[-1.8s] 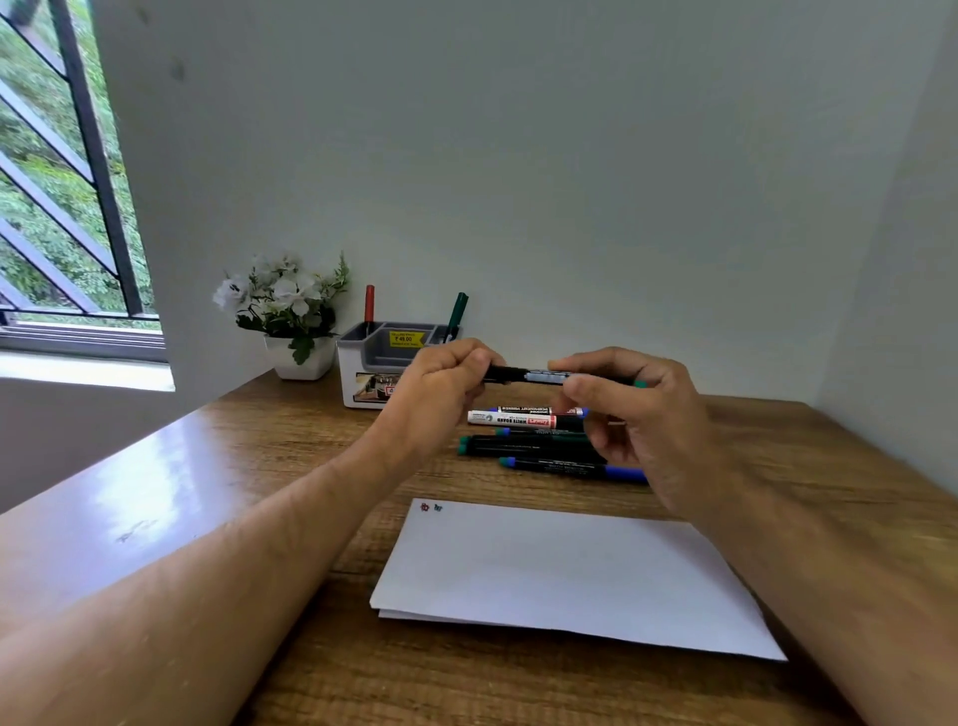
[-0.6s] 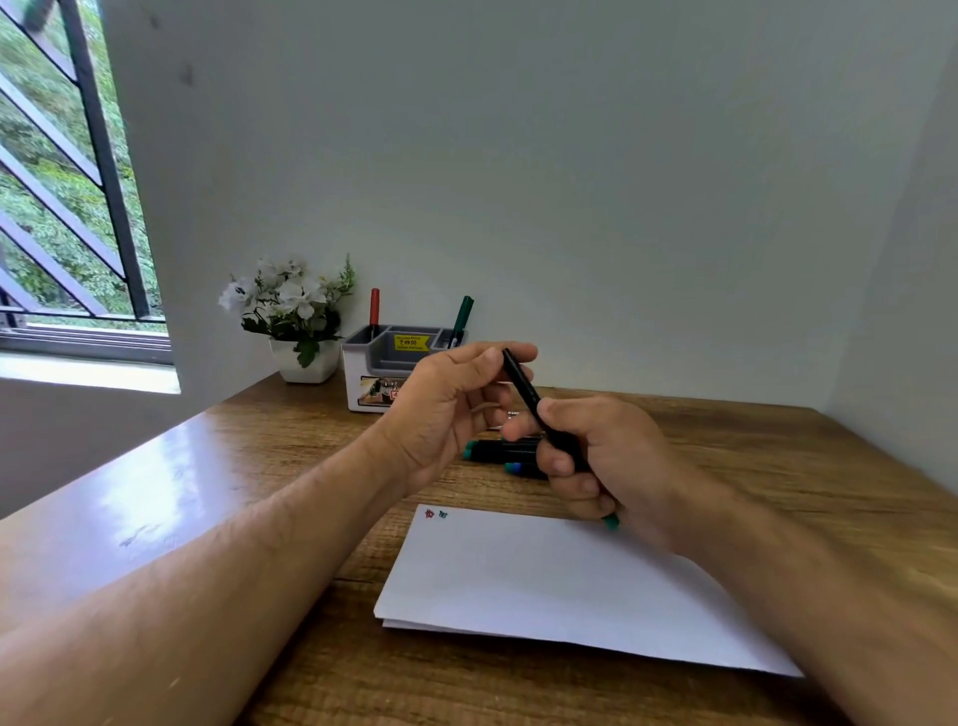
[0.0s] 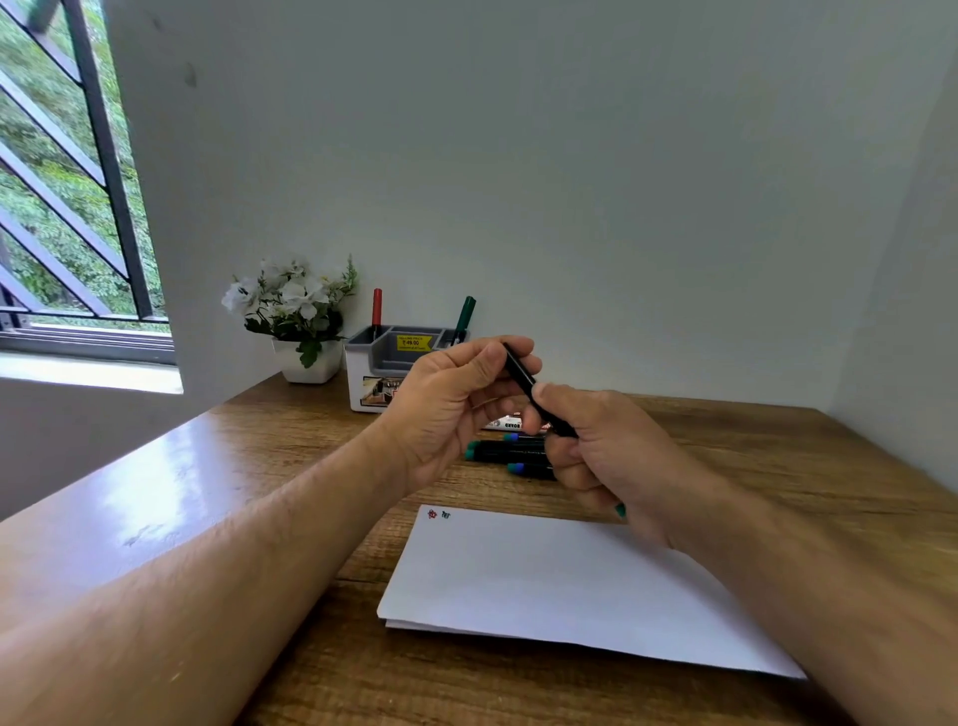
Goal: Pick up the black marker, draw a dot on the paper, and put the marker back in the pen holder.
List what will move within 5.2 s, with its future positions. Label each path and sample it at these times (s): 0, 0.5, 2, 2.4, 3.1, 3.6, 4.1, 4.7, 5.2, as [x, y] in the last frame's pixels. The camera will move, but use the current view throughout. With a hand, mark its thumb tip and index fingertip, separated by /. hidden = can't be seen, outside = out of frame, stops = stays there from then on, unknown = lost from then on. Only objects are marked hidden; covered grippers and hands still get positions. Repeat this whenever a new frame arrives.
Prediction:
black marker with teal end: [560, 427] [568, 440] [553, 463] [545, 460] stops
left hand: [498, 349]/[529, 346] [480, 326]/[507, 329] [446, 481]/[457, 480] [439, 520]/[473, 481] [437, 536]/[480, 488] stops
right hand: [534, 384]/[530, 427] [535, 377]/[529, 444] [479, 469]/[465, 472] [474, 497]/[474, 492] [469, 499]/[490, 509] [471, 490]/[495, 507] [474, 492]/[498, 510] [470, 491]/[493, 507] [471, 490]/[491, 505]

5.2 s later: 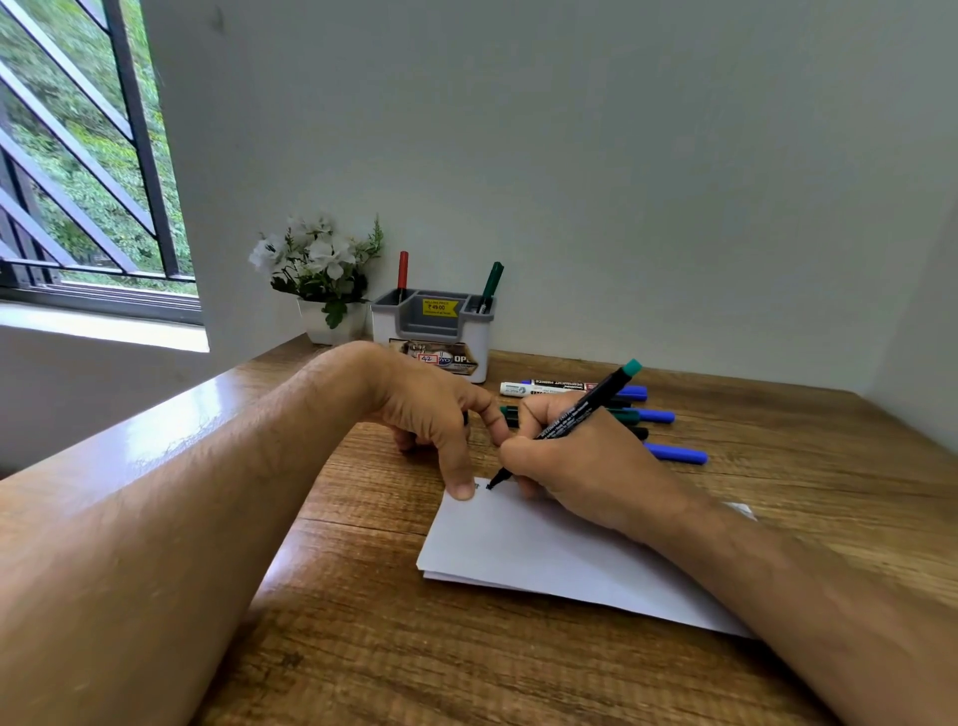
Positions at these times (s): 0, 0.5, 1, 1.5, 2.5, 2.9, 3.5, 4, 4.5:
black marker with teal end: [569, 421] [571, 418] [569, 419] [568, 421] [656, 375] [629, 369] [615, 370] [580, 355] [565, 356]
left hand: [463, 494]/[505, 449] [464, 495]/[506, 450] [460, 494]/[505, 451] [462, 493]/[506, 450] [492, 353]/[504, 338] [502, 329]/[519, 351] [501, 313]/[512, 346] [489, 294]/[491, 325] [487, 331]/[502, 313]
right hand: [498, 450]/[520, 465] [501, 454]/[524, 466] [498, 452]/[521, 468] [498, 453]/[520, 465] [564, 365]/[577, 364] [596, 357]/[610, 371] [583, 360]/[599, 376] [561, 360]/[559, 337] [580, 351]/[572, 345]

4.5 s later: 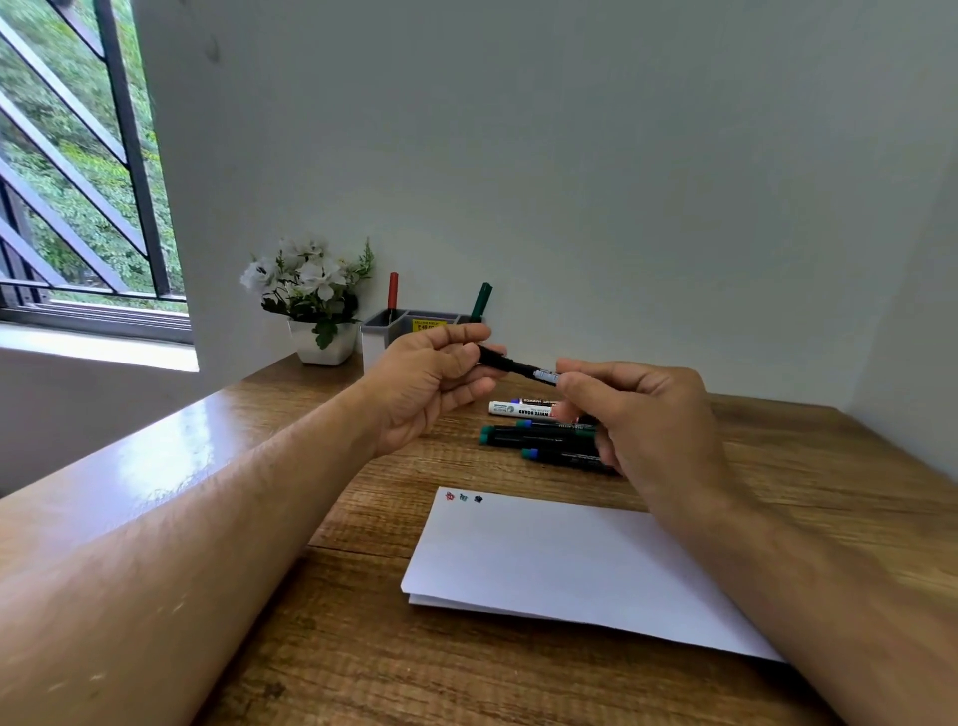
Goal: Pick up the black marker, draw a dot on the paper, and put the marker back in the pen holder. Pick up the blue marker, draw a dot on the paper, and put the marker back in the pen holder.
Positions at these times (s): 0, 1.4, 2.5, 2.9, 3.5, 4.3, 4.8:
black marker with teal end: [551, 377] [516, 383] [393, 275] [392, 293] [396, 297] [401, 304] [401, 304]
blue-capped marker: [587, 463] [587, 463] [587, 463] [587, 463] [587, 463] [587, 465] [609, 383]
left hand: [475, 352]/[489, 334] [499, 363]/[491, 327] [389, 270]/[401, 222] [398, 283]/[392, 250] [438, 260]/[440, 225] [504, 382]/[527, 383] [495, 368]/[534, 362]
right hand: [564, 372]/[557, 367] [536, 390]/[556, 378] [524, 432]/[532, 418] [521, 433]/[529, 420] [534, 422]/[532, 434] [575, 462]/[585, 454] [595, 377]/[580, 384]

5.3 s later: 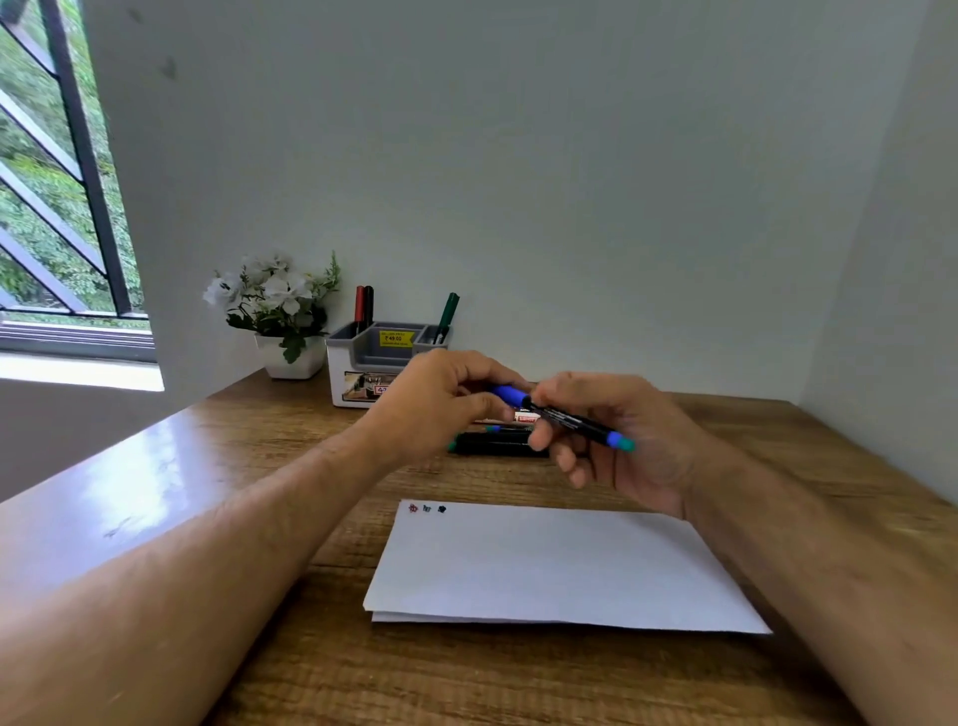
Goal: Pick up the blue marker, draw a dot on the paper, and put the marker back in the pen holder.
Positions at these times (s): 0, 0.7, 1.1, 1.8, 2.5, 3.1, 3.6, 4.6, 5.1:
blue-capped marker: [560, 418] [547, 404] [556, 421] [543, 401] [545, 445] [528, 452] stops
left hand: [507, 410]/[529, 389] [492, 344]/[513, 331] [462, 320]/[480, 313] [443, 413]/[445, 425] [424, 523]/[440, 484] stops
right hand: [541, 383]/[525, 406] [528, 362]/[507, 405] [521, 365]/[505, 424] [521, 434]/[500, 398] [476, 475]/[486, 476] [469, 494]/[484, 501] stops

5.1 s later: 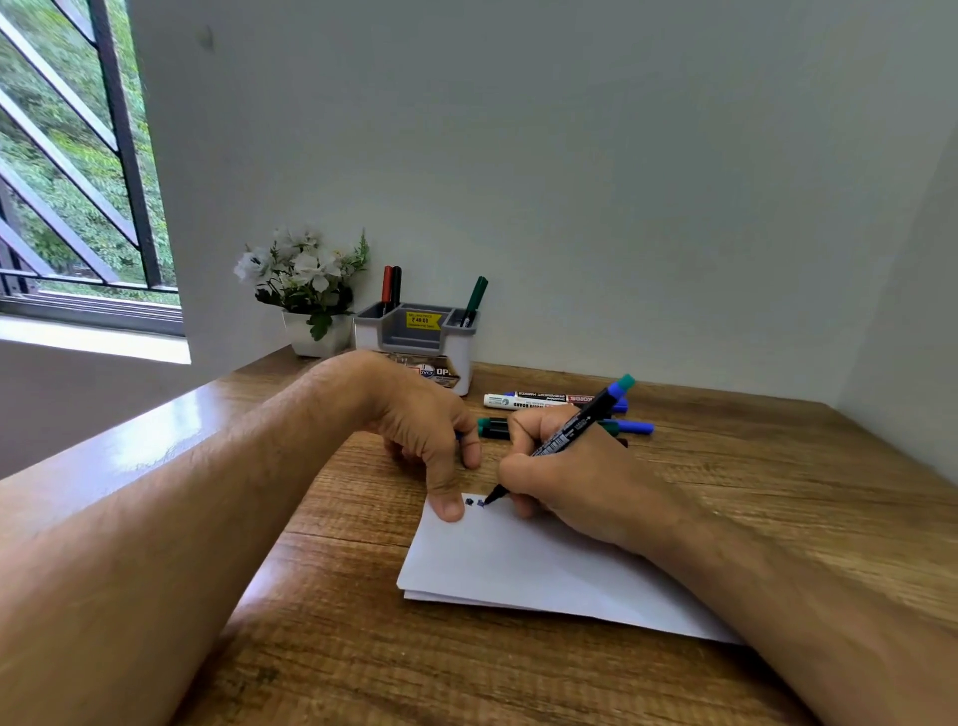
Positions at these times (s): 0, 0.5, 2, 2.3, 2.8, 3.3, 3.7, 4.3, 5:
blue-capped marker: [561, 437] hidden [557, 374] [552, 367] [543, 367] [535, 370] [533, 344] [449, 205] [482, 280]
left hand: [452, 510]/[472, 471] [456, 459]/[492, 439] [493, 349]/[494, 378] [480, 355]/[504, 359] [488, 367]/[515, 369] [505, 345]/[513, 351] [475, 315]/[483, 323] [430, 187]/[430, 183] [482, 290]/[465, 291]
right hand: [500, 470]/[512, 481] [541, 406]/[559, 418] [552, 389]/[545, 381] [561, 383]/[546, 359] [579, 388]/[559, 398] [569, 380]/[556, 399] [568, 386]/[562, 368] [557, 417]/[546, 399] [558, 421]/[552, 422]

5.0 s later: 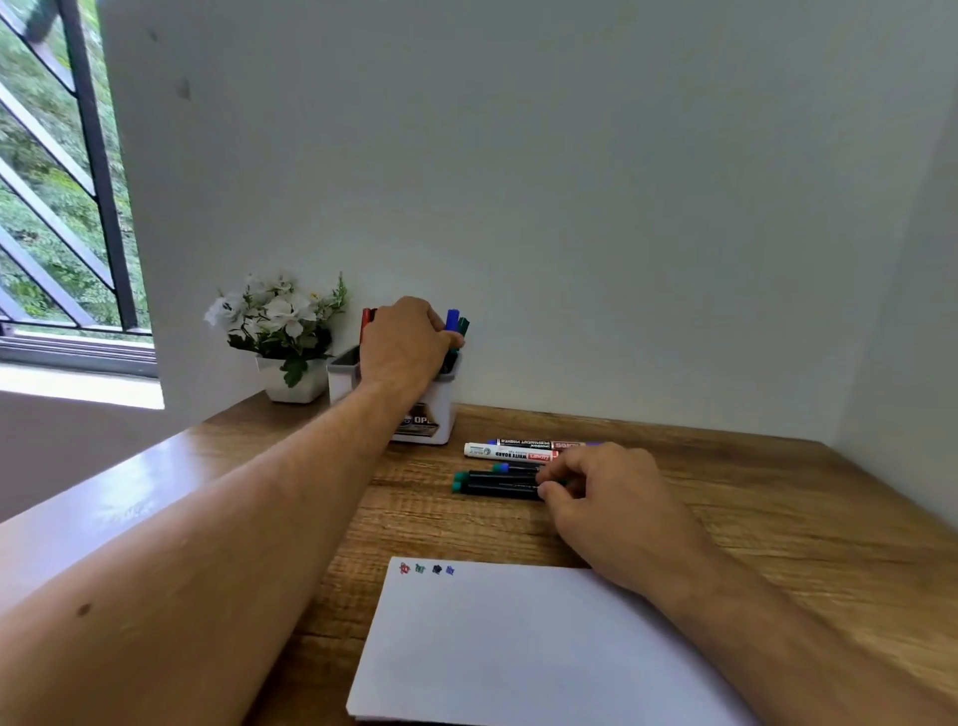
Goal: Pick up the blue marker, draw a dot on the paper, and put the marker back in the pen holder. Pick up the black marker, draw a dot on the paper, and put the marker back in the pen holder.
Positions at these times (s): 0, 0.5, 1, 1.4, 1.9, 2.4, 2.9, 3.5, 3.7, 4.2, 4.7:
blue-capped marker: [449, 338] [447, 349] [442, 371] stops
black marker with teal end: [519, 489] [519, 489] [519, 489] [519, 489] [600, 416] [586, 436] [558, 491] [572, 465] [572, 466] [557, 500] [582, 488]
left hand: [463, 333]/[445, 335] [472, 319]/[469, 321] [506, 391]/[500, 388] [493, 417]/[488, 414] [510, 391]/[506, 383] [531, 457]/[548, 438] [502, 456]/[539, 432] [512, 393]/[528, 371] [501, 373]/[514, 353] [435, 409]/[460, 422] [431, 572]/[453, 529]
right hand: [541, 477]/[536, 477] [559, 484]/[547, 475] [554, 498]/[551, 474] [558, 496]/[556, 491] [582, 434]/[582, 464] [592, 387]/[549, 422] [534, 469]/[517, 468] [546, 413]/[526, 463] [541, 395]/[544, 469] [526, 466]/[505, 430] [486, 458]/[495, 501]

